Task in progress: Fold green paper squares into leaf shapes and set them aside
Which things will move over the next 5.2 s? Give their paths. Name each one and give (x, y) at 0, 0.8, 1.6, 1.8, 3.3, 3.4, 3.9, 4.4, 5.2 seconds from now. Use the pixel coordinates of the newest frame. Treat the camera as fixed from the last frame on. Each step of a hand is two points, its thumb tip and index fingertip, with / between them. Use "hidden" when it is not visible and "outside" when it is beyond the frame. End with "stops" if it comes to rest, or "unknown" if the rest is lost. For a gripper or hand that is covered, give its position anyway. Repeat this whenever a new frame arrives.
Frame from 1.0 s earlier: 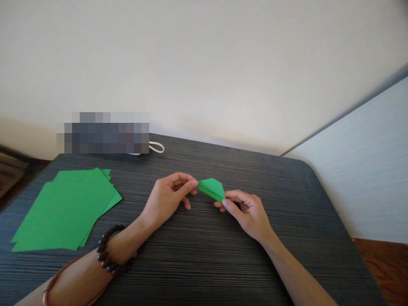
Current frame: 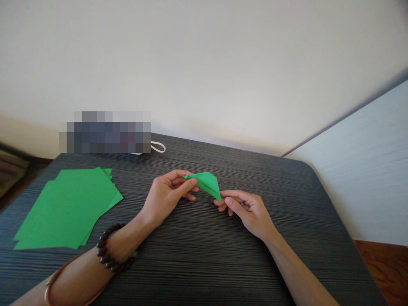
folded green paper: (206, 183) (209, 185) (212, 195) (209, 194) (210, 202) (212, 201) (210, 207) (208, 211) (209, 202)
left hand: (199, 180)/(195, 177) (202, 185)/(198, 179) (208, 199)/(212, 179) (208, 198)/(212, 183) (207, 206)/(214, 190) (207, 205)/(216, 191) (204, 204)/(214, 191) (203, 205)/(211, 195) (201, 194)/(214, 187)
right hand: (226, 200)/(218, 194) (222, 199)/(219, 199) (221, 205)/(219, 215) (217, 209)/(213, 199) (218, 205)/(218, 210) (219, 205)/(220, 213) (217, 208)/(221, 222) (217, 210)/(212, 198) (222, 207)/(216, 199)

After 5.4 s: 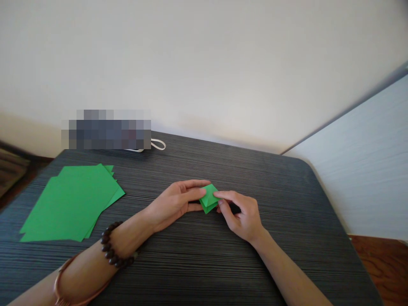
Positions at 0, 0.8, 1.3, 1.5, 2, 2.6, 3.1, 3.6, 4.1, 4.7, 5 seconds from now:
left hand: (205, 190)/(212, 183) (205, 190)/(212, 186) (206, 190)/(213, 186) (207, 190)/(213, 187) (208, 192)/(213, 186) (207, 190)/(214, 185) (207, 189)/(213, 188) (208, 190)/(211, 191) (208, 192)/(212, 194) (209, 193)/(212, 194) (212, 199)/(214, 192)
right hand: (223, 202)/(214, 197) (224, 203)/(214, 199) (224, 203)/(214, 201) (225, 205)/(215, 202) (220, 199)/(224, 214) (223, 197)/(226, 211) (222, 198)/(227, 213) (220, 200)/(225, 213) (223, 200)/(227, 216) (222, 201)/(227, 216) (217, 208)/(222, 219)

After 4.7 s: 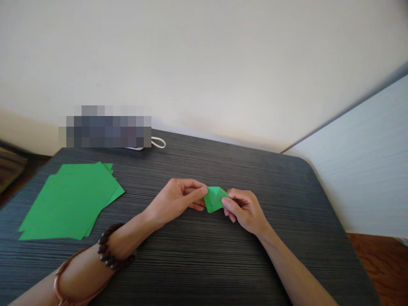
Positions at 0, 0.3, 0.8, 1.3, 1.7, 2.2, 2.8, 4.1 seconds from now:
left hand: (210, 191)/(212, 192) (213, 197)/(214, 190) (213, 209)/(215, 194) (213, 204)/(213, 201) (214, 205)/(215, 202) (215, 204)/(216, 200) (216, 201)/(218, 203) (206, 198)/(210, 195)
right hand: (223, 200)/(227, 215) (217, 206)/(223, 217) (219, 202)/(223, 213) (218, 203)/(217, 190) (217, 200)/(214, 196) (217, 196)/(216, 197) (218, 197)/(225, 191) (216, 196)/(217, 195)

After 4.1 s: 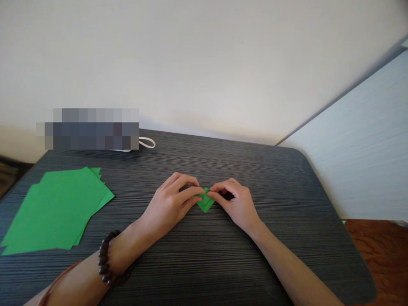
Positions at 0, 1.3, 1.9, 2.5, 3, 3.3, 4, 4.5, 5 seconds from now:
left hand: (199, 197)/(204, 193) (203, 205)/(202, 193) (199, 210)/(207, 202) (199, 206)/(205, 200) (199, 204)/(203, 201) (199, 199)/(200, 197) (200, 197)/(198, 198) (200, 197)/(206, 192) (198, 196)/(206, 194)
right hand: (210, 194)/(211, 192) (224, 204)/(219, 198) (220, 204)/(216, 195) (218, 201)/(215, 198) (215, 201)/(214, 200) (216, 199)/(216, 200) (212, 194)/(220, 198) (212, 195)/(219, 194) (216, 195)/(219, 194)

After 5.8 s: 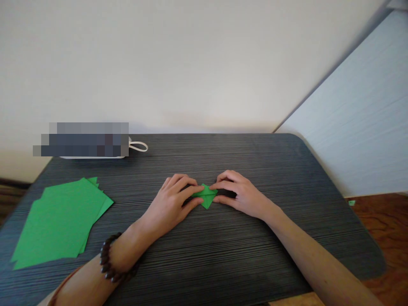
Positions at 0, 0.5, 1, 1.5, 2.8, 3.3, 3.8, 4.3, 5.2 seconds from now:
folded green paper: (207, 196) (206, 196) (205, 194) (204, 195) (206, 203) (204, 205) (204, 203) (205, 203) (200, 182)
left hand: (201, 199)/(205, 189) (203, 204)/(208, 189) (200, 196)/(206, 189) (202, 198)/(202, 190) (194, 207)/(204, 202) (193, 213)/(203, 205) (187, 218)/(203, 208) (193, 218)/(205, 209) (198, 184)/(200, 179)
right hand: (216, 200)/(210, 189) (215, 199)/(210, 190) (212, 195)/(207, 194) (212, 194)/(212, 200) (216, 203)/(208, 203) (215, 209)/(209, 206) (218, 207)/(207, 201) (222, 201)/(217, 202) (209, 185)/(207, 185)

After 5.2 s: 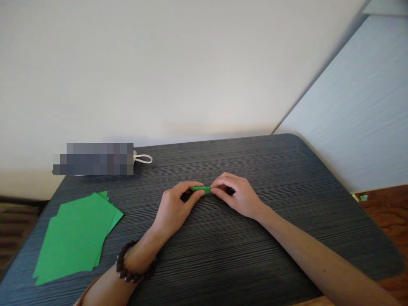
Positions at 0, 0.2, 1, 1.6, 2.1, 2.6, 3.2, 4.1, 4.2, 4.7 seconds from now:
folded green paper: (204, 190) (204, 194) (202, 194) (205, 199) (205, 197) (207, 195) (205, 193) (204, 199) stops
left hand: (202, 192)/(203, 186) (203, 195)/(204, 193) (207, 200)/(204, 193) (202, 196)/(206, 200) (200, 192)/(205, 194) (199, 191)/(202, 194) (204, 195)/(203, 194) (205, 197)/(207, 187) stops
right hand: (213, 192)/(211, 192) (213, 196)/(212, 195) (211, 198)/(212, 198) (213, 198)/(213, 203) (213, 196)/(213, 202) (212, 199)/(218, 204) (213, 201)/(213, 204) (206, 209)/(215, 210) (206, 208)/(215, 211) (206, 205)/(215, 210)

